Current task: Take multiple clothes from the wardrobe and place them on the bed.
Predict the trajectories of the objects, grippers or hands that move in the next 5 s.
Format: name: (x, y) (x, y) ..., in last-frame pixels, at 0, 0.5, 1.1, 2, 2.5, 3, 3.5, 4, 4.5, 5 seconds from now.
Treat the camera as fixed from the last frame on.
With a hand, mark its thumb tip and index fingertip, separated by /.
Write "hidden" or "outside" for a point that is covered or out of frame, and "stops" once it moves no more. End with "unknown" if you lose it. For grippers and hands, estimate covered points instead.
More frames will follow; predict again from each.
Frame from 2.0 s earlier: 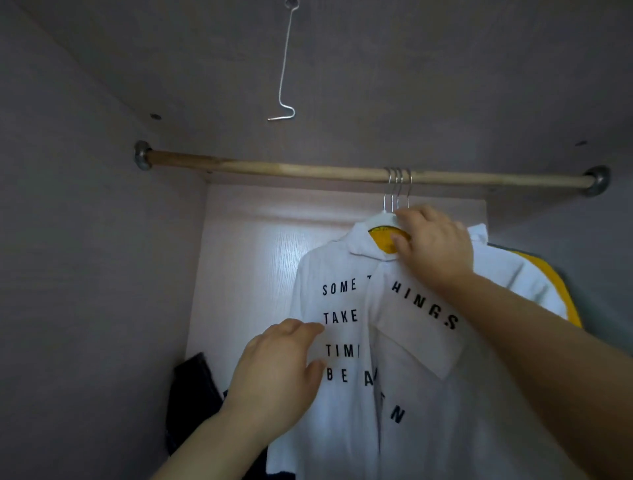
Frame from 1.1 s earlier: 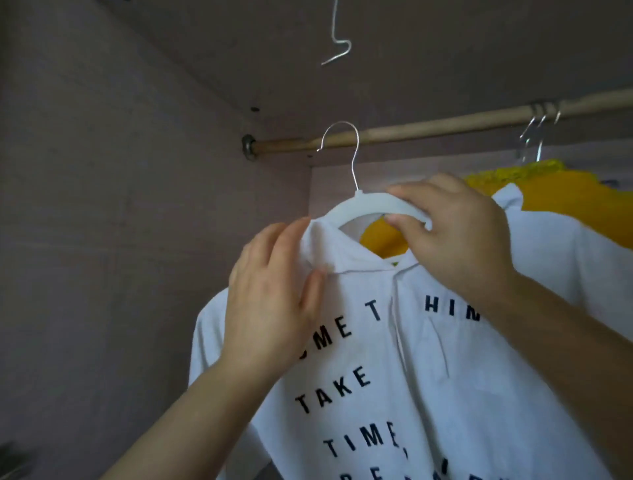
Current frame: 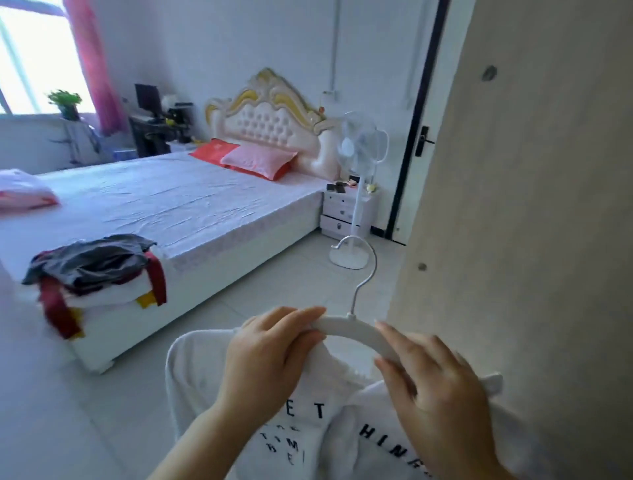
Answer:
white lettered shirt on hanger: (331, 435) (118, 304) (109, 239) (78, 196) (76, 196) (84, 216) (85, 201) (96, 194) hidden hidden
left hand: (319, 325)/(323, 309) (128, 254)/(132, 247) (94, 216)/(93, 212) (65, 182)/(62, 182) (58, 184)/(54, 182) (61, 210)/(55, 208) (81, 193)/(82, 190) (141, 191)/(148, 190) (194, 222)/(208, 221) (178, 320)/(196, 326)
right hand: (382, 352)/(379, 320) (179, 277)/(173, 247) (132, 226)/(122, 208) (92, 190)/(83, 178) (82, 188)/(74, 180) (97, 207)/(91, 204) (112, 196)/(112, 192) (162, 207)/(174, 203) (189, 252)/(208, 251) (133, 401)/(154, 419)

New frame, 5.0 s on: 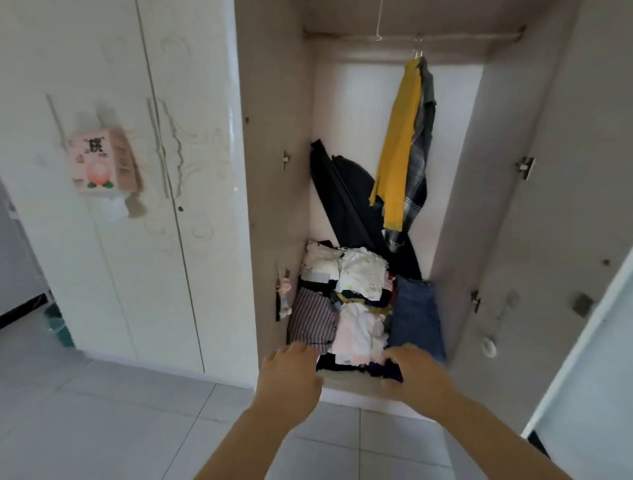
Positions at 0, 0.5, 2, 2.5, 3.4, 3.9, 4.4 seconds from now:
yellow ribbed sweater on hanger: (398, 148) (398, 148) (406, 117) (408, 115) (374, 127) (347, 173) (334, 231)
left hand: (324, 365)/(321, 349) (367, 245)/(367, 235) (382, 115)/(380, 103) (383, 111)/(381, 100) (357, 106)/(345, 91) (331, 159)/(316, 146) (325, 213)/(309, 202)
right hand: (380, 373)/(377, 347) (402, 261)/(403, 249) (404, 83)/(405, 65) (416, 83)/(427, 61) (371, 103)/(374, 86) (333, 155)/(330, 139) (319, 208)/(309, 188)

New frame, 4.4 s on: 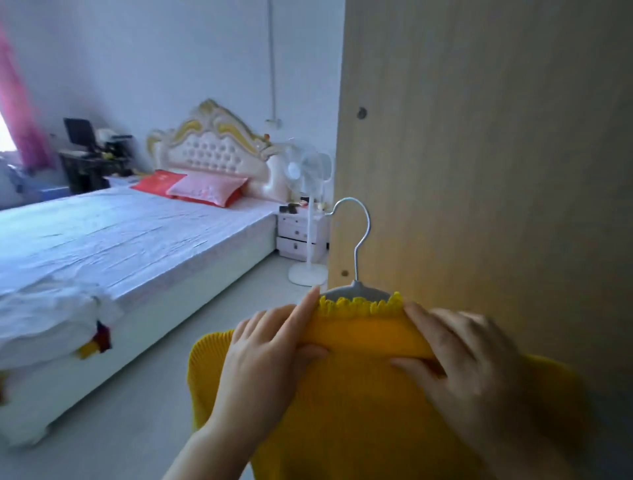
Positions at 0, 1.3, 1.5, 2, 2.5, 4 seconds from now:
yellow ribbed sweater on hanger: (361, 426) (64, 272) (47, 261) outside outside (6, 242)
left hand: (326, 340)/(315, 284) (33, 251)/(16, 234) (17, 248)/outside outside outside (49, 231)/(54, 226)
right hand: (392, 350)/(414, 294) (64, 239)/(72, 227) (43, 228)/(51, 223) outside/(5, 214) outside (85, 236)/(93, 231)

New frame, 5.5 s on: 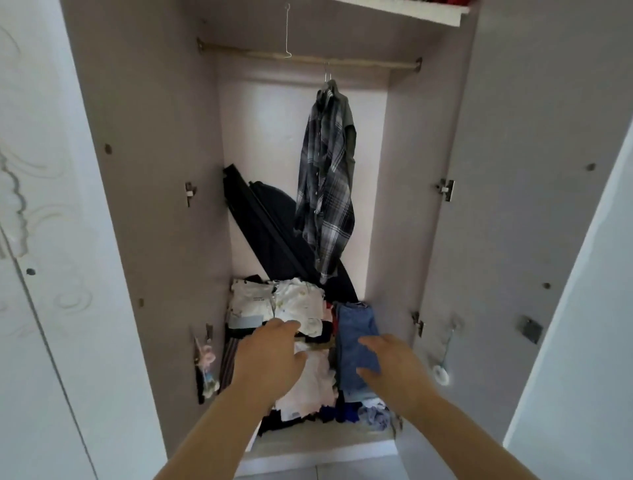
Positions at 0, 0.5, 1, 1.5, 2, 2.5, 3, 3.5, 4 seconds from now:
black and grey plaid shirt on hanger: (325, 183) (325, 183) (325, 183) (326, 160) (331, 152) (321, 153) (321, 144) (309, 169) (278, 217)
left hand: (308, 341)/(303, 313) (320, 224)/(313, 206) (319, 163)/(312, 147) (304, 137)/(298, 123) (305, 136)/(301, 121) (299, 133)/(295, 117) (301, 110)/(297, 93) (292, 126)/(283, 110) (259, 183)/(249, 177)
right hand: (358, 362)/(356, 334) (346, 240)/(346, 222) (333, 163)/(331, 147) (317, 111)/(312, 97) (334, 98)/(338, 86) (331, 91)/(333, 84) (329, 76)/(331, 68) (304, 123)/(304, 115) (269, 173)/(265, 168)

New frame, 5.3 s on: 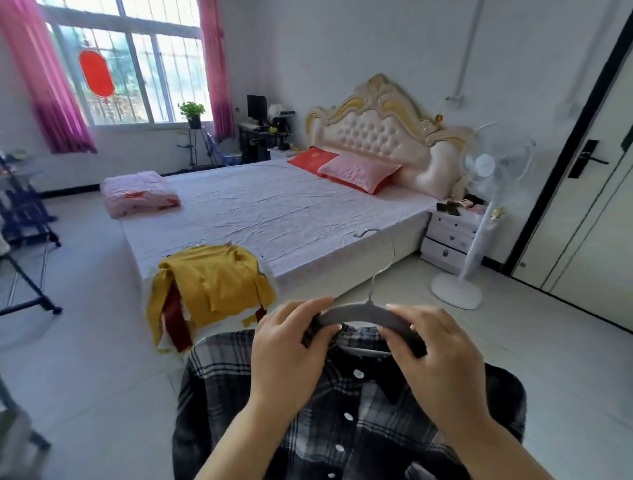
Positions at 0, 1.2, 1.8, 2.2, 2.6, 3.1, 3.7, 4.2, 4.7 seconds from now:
black and grey plaid shirt on hanger: (346, 431) (226, 217) (199, 204) (200, 222) (203, 223) (203, 212) (220, 206) hidden hidden
left hand: (335, 324)/(334, 295) (217, 200)/(210, 187) (190, 191)/(184, 183) (185, 202)/(179, 199) (191, 207)/(187, 205) (204, 199)/(204, 197) (267, 206)/(275, 203) (313, 271)/(334, 268) outside
right hand: (383, 330)/(391, 307) (235, 200)/(234, 191) (204, 190)/(204, 185) (204, 210)/(203, 207) (212, 215)/(211, 213) (225, 206)/(227, 203) (278, 223)/(288, 218) (301, 311)/(322, 313) outside

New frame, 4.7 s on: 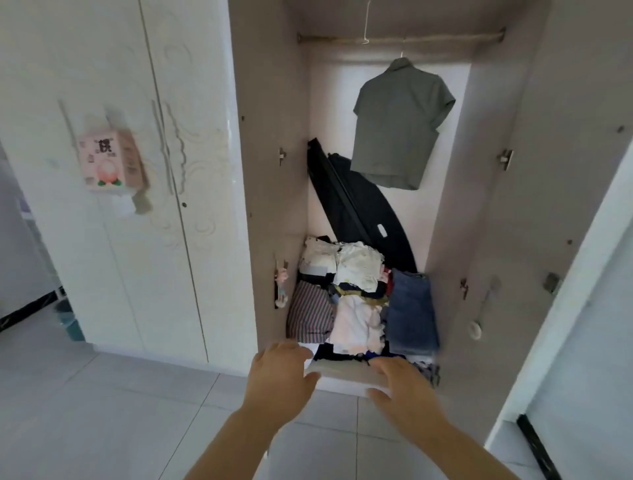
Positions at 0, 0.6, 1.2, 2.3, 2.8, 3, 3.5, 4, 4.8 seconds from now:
grey-green short-sleeved shirt on hanger: (398, 129) (398, 129) (398, 129) (404, 117) (388, 114) (382, 111) (357, 142) (341, 191) (336, 263)
left hand: (321, 361)/(318, 343) (366, 244)/(366, 239) (382, 181)/(380, 174) (381, 100)/(379, 91) (369, 102)/(367, 94) (364, 95)/(362, 82) (344, 123)/(332, 115) (319, 183)/(307, 178) (318, 264)/(304, 262)
right hand: (365, 383)/(365, 355) (396, 263)/(400, 246) (402, 187)/(405, 174) (407, 74)/(411, 57) (399, 67)/(401, 53) (393, 61)/(396, 45) (353, 128)/(352, 114) (324, 179)/(318, 169) (314, 258)/(300, 245)

